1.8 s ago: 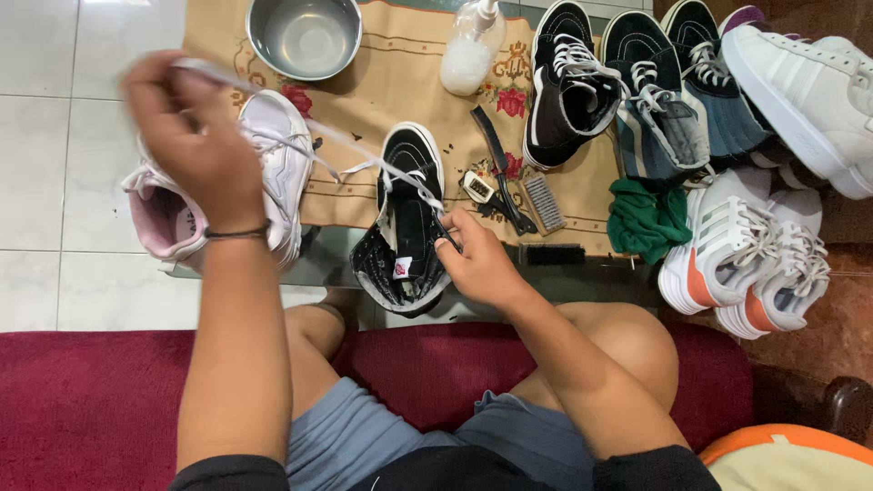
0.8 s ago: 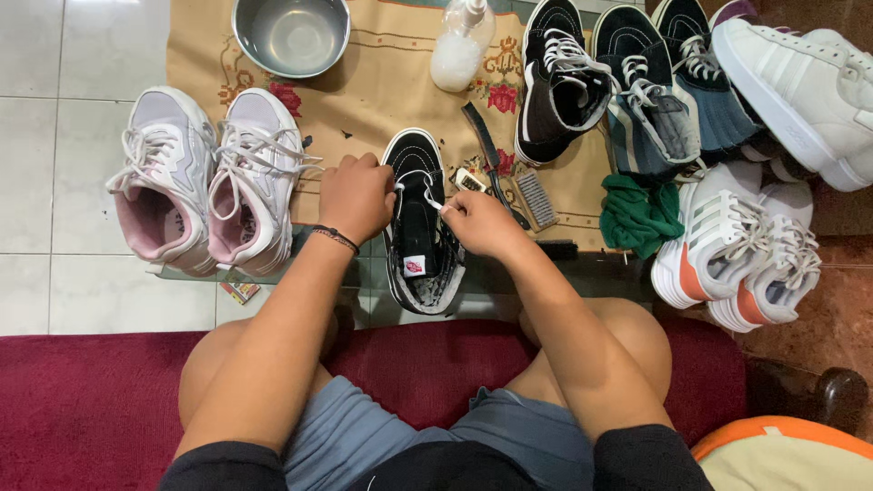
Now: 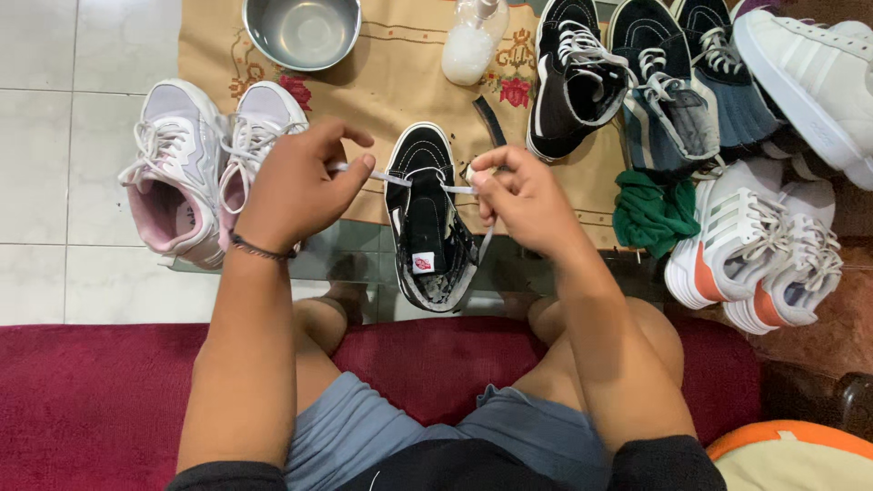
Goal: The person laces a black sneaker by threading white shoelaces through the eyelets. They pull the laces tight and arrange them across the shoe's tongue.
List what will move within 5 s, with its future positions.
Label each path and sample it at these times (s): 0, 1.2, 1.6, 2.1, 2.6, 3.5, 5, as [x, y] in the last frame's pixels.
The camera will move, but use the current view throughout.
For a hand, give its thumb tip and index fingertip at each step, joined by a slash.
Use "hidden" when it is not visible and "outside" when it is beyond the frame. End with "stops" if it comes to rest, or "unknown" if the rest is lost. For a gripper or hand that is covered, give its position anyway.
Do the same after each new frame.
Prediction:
white shoelace: [402, 181] [410, 231] [419, 180] [423, 184] [425, 188] [429, 193] [429, 204]
left hand: [358, 168]/[367, 148] [445, 292]/[435, 233] [350, 240]/[384, 152] [17, 138]/[47, 170] [244, 150]/[225, 116] [416, 200]/[390, 181] [397, 213]/[387, 199]
right hand: [479, 181]/[475, 166] [439, 217]/[437, 211] [507, 172]/[523, 176] outside/[865, 115] [531, 125]/[537, 119] [445, 229]/[471, 236] [462, 239]/[473, 249]

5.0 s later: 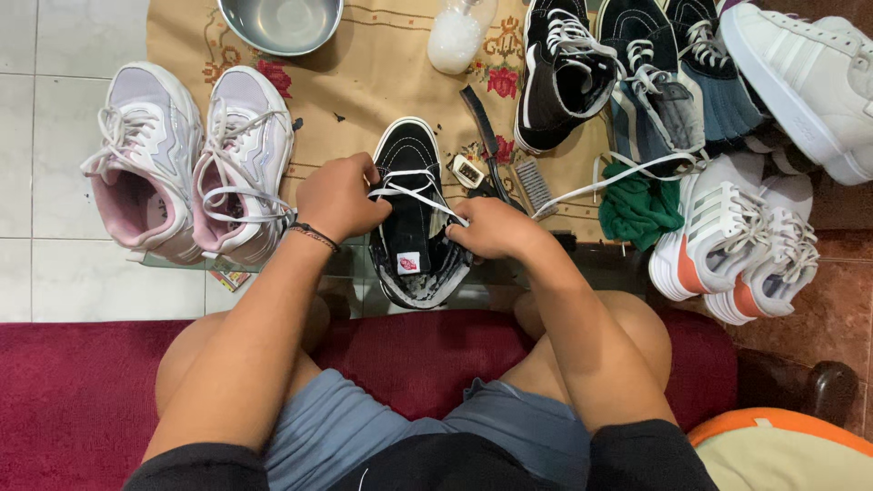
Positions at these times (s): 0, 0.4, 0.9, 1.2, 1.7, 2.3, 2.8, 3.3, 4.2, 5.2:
black high-top sneaker: [413, 215] [413, 215] [410, 215] [410, 215] [412, 216] [411, 215] [412, 215] [411, 215] [409, 216] [301, 130]
white shoelace: [415, 194] [422, 185] [416, 181] [415, 181] [417, 181] [417, 184] [421, 185] [426, 184] [446, 193] [385, 128]
left hand: [381, 204]/[371, 189] [395, 193]/[382, 196] [344, 192]/[335, 201] [350, 200]/[343, 176] [392, 188]/[384, 187] [391, 184]/[389, 183] [393, 196]/[382, 200] [391, 187]/[379, 195] [434, 213]/[421, 215] [277, 138]/[278, 123]
right hand: [448, 230]/[460, 240] [468, 189]/[467, 197] [531, 173]/[528, 170] [499, 186]/[497, 168] [440, 198]/[446, 190] [451, 200]/[463, 192] [472, 208]/[478, 212] [516, 202]/[530, 205] [477, 224]/[478, 219] [559, 199]/[559, 207]

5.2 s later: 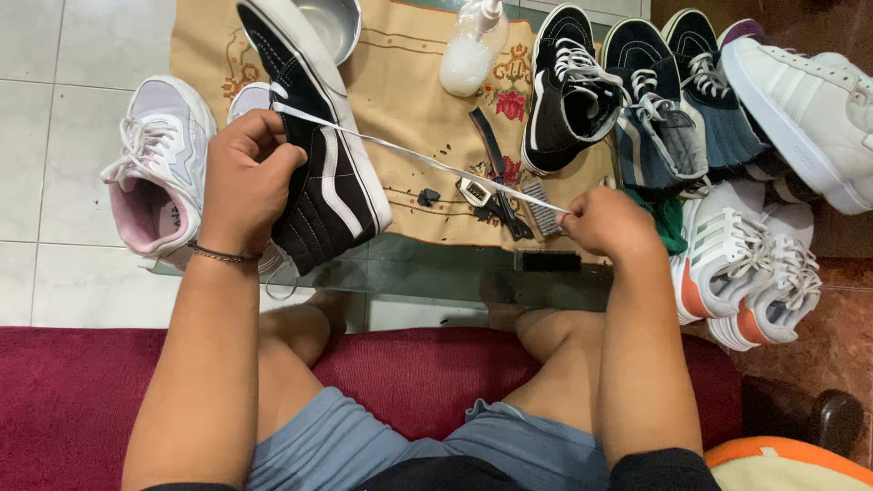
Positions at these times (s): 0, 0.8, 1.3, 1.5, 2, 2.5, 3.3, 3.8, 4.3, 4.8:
black high-top sneaker: [316, 147] [282, 146] [408, 234] [408, 234] [408, 235] [404, 234] [413, 233] [418, 240] stops
white shoelace: [396, 147] [384, 168] [435, 186] [434, 209] [423, 213] [423, 215] [433, 207] [439, 189] stops
left hand: [293, 154]/[295, 140] [269, 130]/[248, 138] [408, 215]/[402, 210] [411, 219]/[408, 211] [413, 222]/[412, 208] [406, 220]/[409, 207] [426, 206]/[424, 201] [426, 221]/[430, 206] stops
right hand: [564, 221]/[564, 228] [559, 184]/[566, 210] [481, 219]/[503, 208] [488, 219]/[518, 181] [465, 247]/[456, 234] [448, 259]/[447, 249] [480, 216]/[454, 214] [451, 203]/[451, 194] [456, 211]/[452, 204] [456, 213]/[451, 208]

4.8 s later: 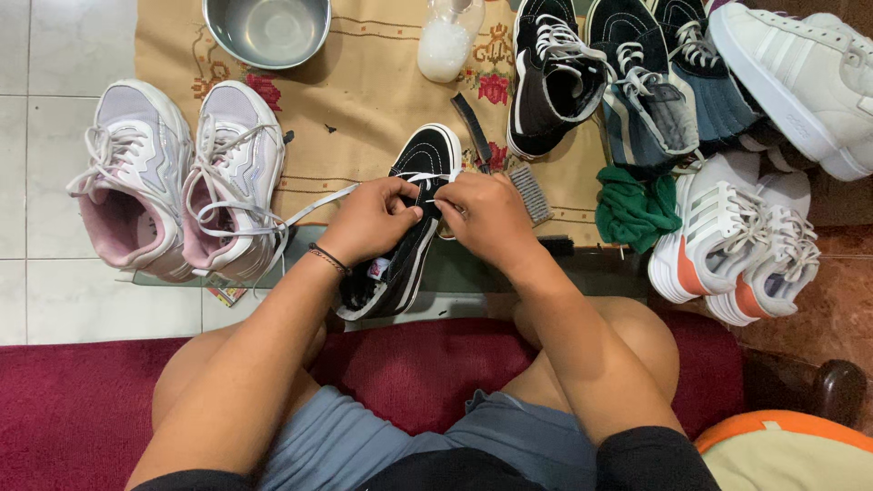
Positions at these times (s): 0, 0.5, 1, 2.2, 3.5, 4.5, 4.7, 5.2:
black high-top sneaker: [409, 235] [411, 227] [430, 229] [430, 235] [422, 238] [425, 237] [422, 236] [436, 228]
white shoelace: [424, 179] [420, 181] [419, 188] [406, 191] [419, 196] [394, 195] [413, 194] [427, 193]
left hand: [415, 213]/[421, 198] [413, 203]/[430, 199] [437, 218]/[440, 210] [242, 123]/[231, 114] [414, 205]/[407, 188] [313, 202]/[306, 194] [397, 204]/[391, 193] [414, 206]/[402, 198]
right hand: [441, 203]/[436, 198] [443, 205]/[443, 207] [466, 219]/[463, 212] [426, 242]/[457, 252] [437, 231]/[464, 247] [438, 232]/[461, 243] [441, 230]/[461, 243] [464, 218]/[472, 235]

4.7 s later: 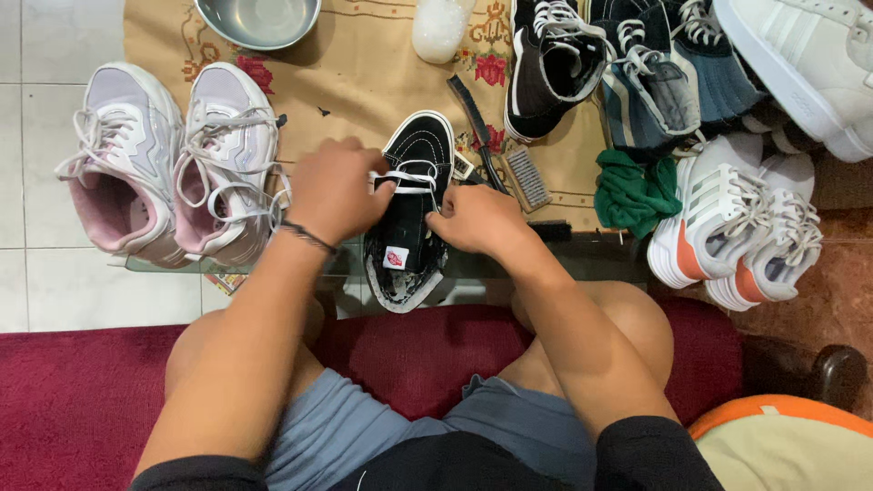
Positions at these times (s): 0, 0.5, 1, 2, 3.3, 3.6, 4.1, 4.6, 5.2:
black high-top sneaker: [408, 211] [424, 206] [423, 186] [453, 198] [427, 226] stops
white shoelace: [406, 177] [420, 176] [425, 161] [421, 178] [426, 185] [432, 189] [410, 188] [460, 166] [456, 146]
left hand: [390, 187]/[384, 176] [407, 189]/[395, 181] [405, 184]/[402, 177] [378, 192]/[377, 198] [263, 169]/[278, 156] [196, 139]/[185, 122] [377, 194]/[390, 180] [406, 219]/[406, 212] [261, 211]/[266, 215]
right hand: [435, 213]/[454, 227] [458, 201]/[466, 219] [468, 188]/[461, 182] [480, 194]/[454, 183] [706, 68]/[667, 95] [684, 97]/[756, 35] [405, 220]/[395, 159] [566, 66]/[553, 67] [645, 69]/[660, 53]

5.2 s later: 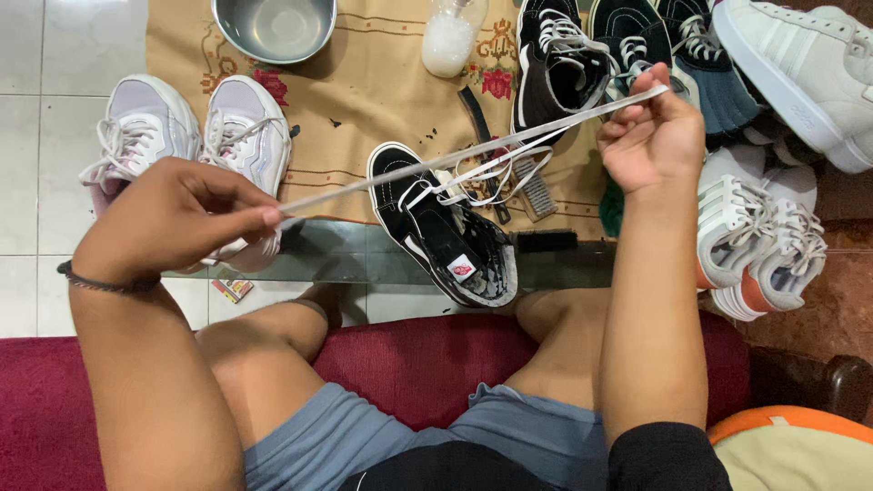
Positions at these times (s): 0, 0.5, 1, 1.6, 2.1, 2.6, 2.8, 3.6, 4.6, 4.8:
black high-top sneaker: [441, 233] [441, 233] [441, 233] [425, 232] [429, 237] [428, 236] [429, 238] [432, 216] stops
white shoelace: [464, 155] [462, 150] [446, 166] [474, 184] [473, 183] [472, 181] [473, 181] [475, 166] [479, 170] [476, 173]
left hand: [276, 218]/[280, 222] [288, 213]/[283, 211] [358, 188]/[371, 177] [386, 214]/[384, 221] [403, 230]/[404, 228] [389, 226]/[384, 227] [393, 229]/[389, 230] [394, 196]/[395, 194] stops
right hand: [647, 81]/[662, 66] [606, 78]/[614, 50] [481, 163]/[489, 158] [409, 249]/[421, 233] [435, 241]/[424, 224] [434, 242]/[416, 223] [431, 246]/[412, 224] [441, 217]/[417, 181] [428, 216]/[409, 183] [416, 203]/[403, 187]

